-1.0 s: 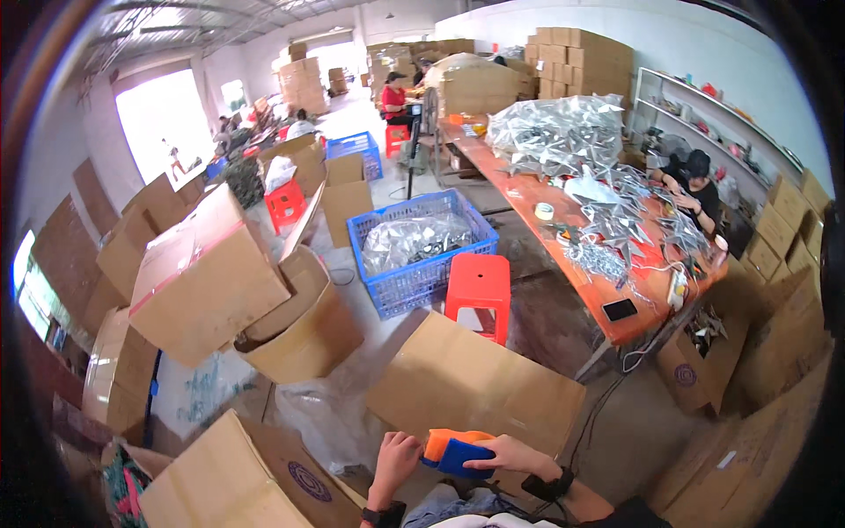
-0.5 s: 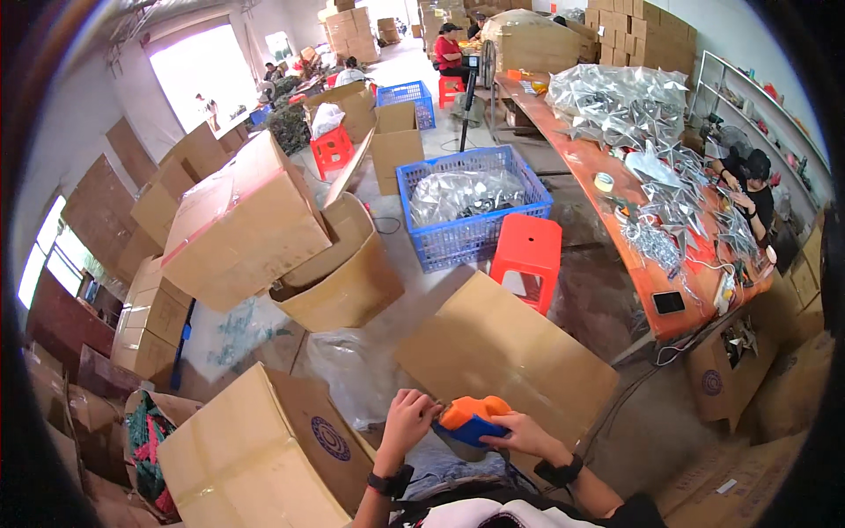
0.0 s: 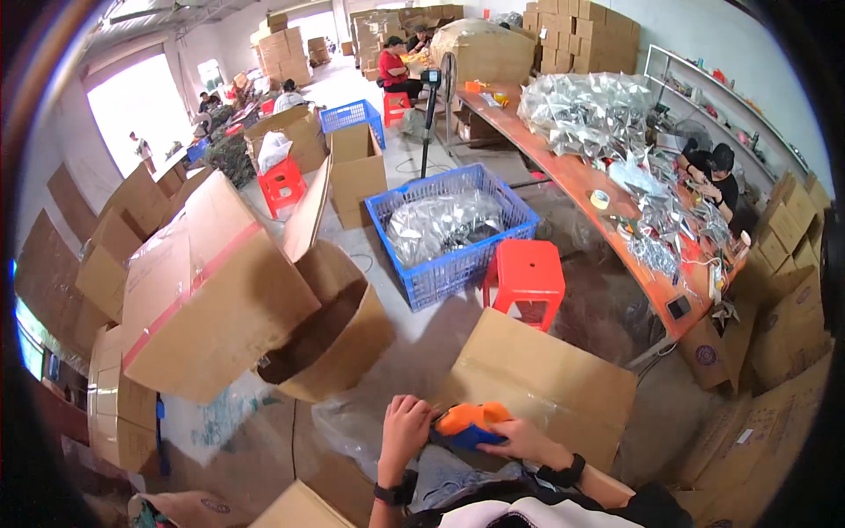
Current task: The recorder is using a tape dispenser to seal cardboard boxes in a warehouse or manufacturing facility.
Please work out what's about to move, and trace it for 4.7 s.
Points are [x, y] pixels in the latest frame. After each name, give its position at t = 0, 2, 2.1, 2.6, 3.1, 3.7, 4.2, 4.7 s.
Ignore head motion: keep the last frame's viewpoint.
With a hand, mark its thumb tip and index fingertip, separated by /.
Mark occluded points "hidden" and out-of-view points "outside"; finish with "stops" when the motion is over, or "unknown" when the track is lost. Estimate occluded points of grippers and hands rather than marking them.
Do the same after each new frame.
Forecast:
blue and orange tape dispenser: [471, 425] [480, 325] stops
left hand: [436, 413]/[428, 414] [483, 307]/[483, 309] [483, 307]/[484, 308] [493, 308]/[487, 305] [492, 308]/[487, 306] [490, 312]/[484, 309] [481, 323]/[478, 324] [491, 323]/[489, 321]
right hand: [483, 450]/[491, 436] [481, 320]/[478, 331] [480, 320]/[478, 332] stops

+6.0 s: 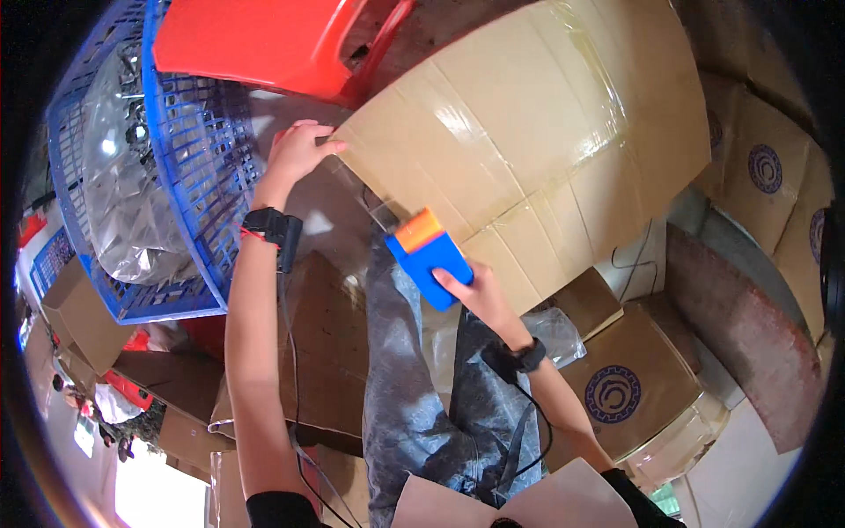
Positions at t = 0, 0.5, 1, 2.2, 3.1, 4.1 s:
blue and orange tape dispenser: [428, 257] [514, 364] [540, 389] [509, 338] [497, 328] [541, 317]
left hand: [343, 148]/[326, 130] [325, 139]/[319, 126] [287, 123]/[282, 114] [279, 117]/[275, 108] [285, 122]/[282, 113] [313, 134]/[296, 116]
right hand: [440, 274]/[443, 274] [522, 383]/[525, 378] [545, 405]/[549, 394] [512, 346]/[518, 335] [497, 321]/[503, 325] [539, 315]/[547, 323]

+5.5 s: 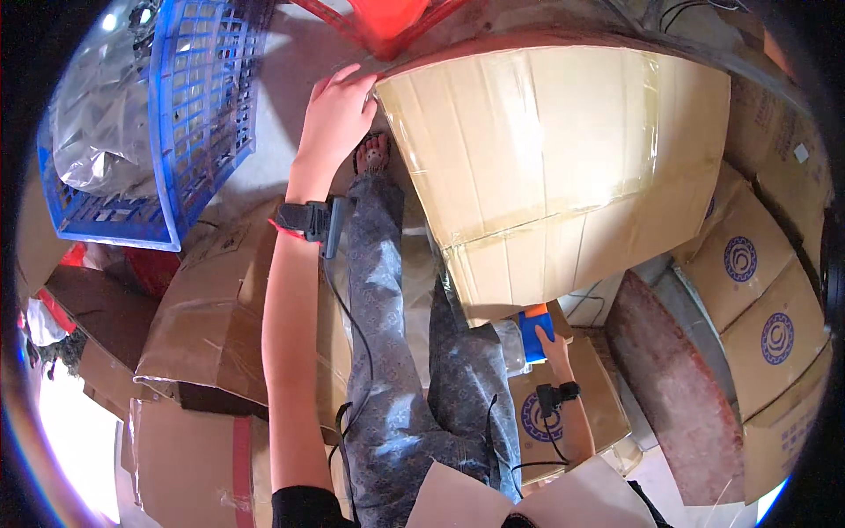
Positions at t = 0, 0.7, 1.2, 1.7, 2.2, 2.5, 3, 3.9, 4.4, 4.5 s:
blue and orange tape dispenser: [535, 331] [529, 330] [538, 322] [549, 335] [548, 330] [558, 325] [547, 326] [555, 324] stops
left hand: [369, 99]/[376, 76] [409, 166]/[380, 121] [450, 235]/[415, 213] [451, 264]/[421, 248] [420, 264]/[421, 241] [421, 247]/[421, 238] [459, 310]/[457, 309] [463, 308]/[464, 295] [461, 315]/[446, 292] [415, 306]/[410, 284]
right hand: [537, 328]/[538, 337] [532, 326]/[532, 335] [540, 324]/[542, 328] [551, 336]/[555, 336] [550, 334]/[560, 326] [558, 330]/[571, 323] [548, 330]/[556, 333] [557, 328]/[565, 331] [552, 331]/[562, 333] [555, 335]/[564, 337]

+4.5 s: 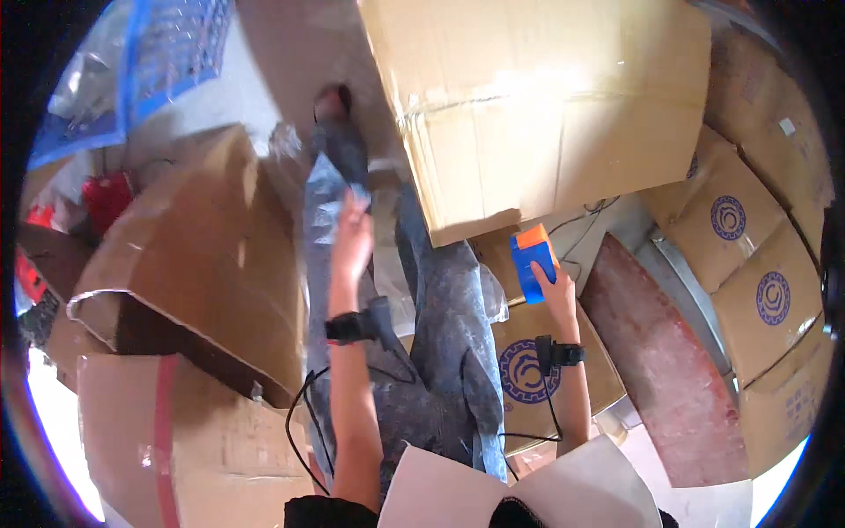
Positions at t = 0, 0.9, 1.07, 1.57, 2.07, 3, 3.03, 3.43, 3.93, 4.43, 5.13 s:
blue and orange tape dispenser: [533, 261] [644, 251] [674, 244] [671, 240] [689, 241] [678, 207] [679, 206] [686, 212] [678, 211] [687, 259] [703, 273]
left hand: [364, 217]/[360, 194] [335, 373]/[324, 345] [374, 429]/[354, 399] [485, 520]/[468, 487] [597, 345]/[588, 322] [505, 291]/[503, 281] [506, 286]/[503, 278] [532, 288]/[524, 275] [457, 336]/[452, 323] [535, 298]/[541, 283] [580, 200]/[573, 194]
right hand: [535, 266]/[546, 273] [641, 260]/[640, 254] [671, 251]/[672, 236] [667, 262]/[673, 222] [685, 252]/[688, 237] [677, 216]/[676, 204] [678, 216]/[677, 203] [687, 220]/[684, 208] [679, 217]/[678, 207] [689, 262]/[694, 241] [701, 277]/[705, 260]

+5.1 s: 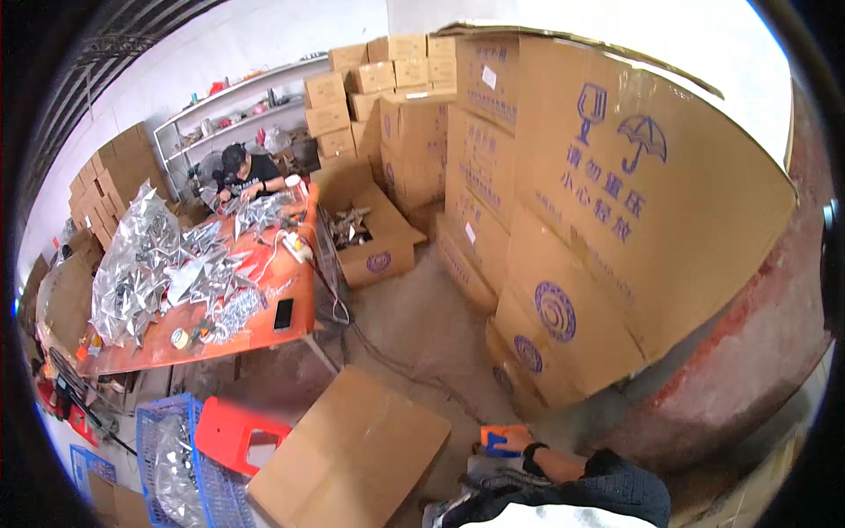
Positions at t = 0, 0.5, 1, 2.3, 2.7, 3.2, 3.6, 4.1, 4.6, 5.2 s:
blue and orange tape dispenser: [500, 441] [502, 391] [516, 385] [529, 430] [528, 437] [518, 431] [470, 408] [390, 445] [391, 418] [383, 450]
left hand: [379, 516]/[385, 516] [403, 486]/[404, 485] [412, 373]/[410, 367] unknown
right hand: [491, 450]/[490, 436] [495, 401]/[495, 392] [507, 391]/[505, 378] [521, 434]/[524, 423] [521, 440]/[518, 428] [511, 437]/[516, 427] [468, 413]/[475, 402] [407, 438]/[393, 432] [401, 397]/[390, 403] [397, 433]/[385, 435]

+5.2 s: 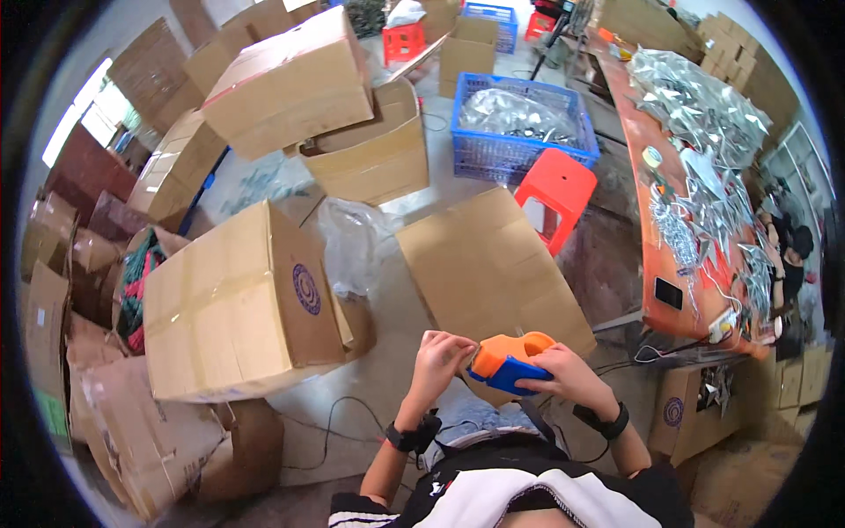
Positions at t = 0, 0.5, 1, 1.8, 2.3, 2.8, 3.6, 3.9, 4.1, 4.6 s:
blue and orange tape dispenser: [511, 363] [533, 352] [566, 373] [543, 411] [539, 413] [542, 393] [539, 385] stops
left hand: [473, 350]/[471, 344] [490, 359]/[486, 359] [522, 391]/[518, 390] [515, 423]/[514, 424] [491, 441]/[491, 442] [478, 413]/[474, 421] [477, 404]/[473, 413] [478, 404]/[473, 412] [480, 403]/[475, 411] [487, 401]/[488, 407]
right hand: [522, 388]/[526, 373] [549, 375]/[550, 359] [600, 382]/[583, 368] [552, 424]/[553, 406] [543, 413]/[547, 405] [543, 392]/[553, 387] [540, 385]/[550, 380] stops

